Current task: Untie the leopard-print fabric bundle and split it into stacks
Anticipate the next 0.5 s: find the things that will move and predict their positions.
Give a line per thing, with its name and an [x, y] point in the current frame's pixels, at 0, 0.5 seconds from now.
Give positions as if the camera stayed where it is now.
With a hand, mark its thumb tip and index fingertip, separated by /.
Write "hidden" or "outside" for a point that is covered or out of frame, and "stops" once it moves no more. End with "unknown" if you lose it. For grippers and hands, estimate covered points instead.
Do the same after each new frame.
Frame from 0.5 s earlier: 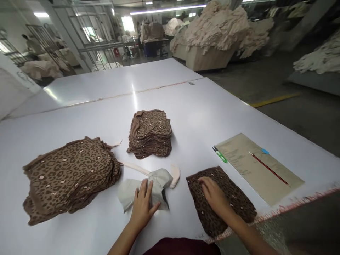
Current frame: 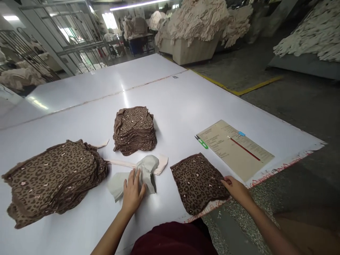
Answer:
left hand: [142, 183]/[140, 170] [178, 213]/[185, 196]
right hand: [221, 179]/[223, 180] [217, 171]/[219, 170]

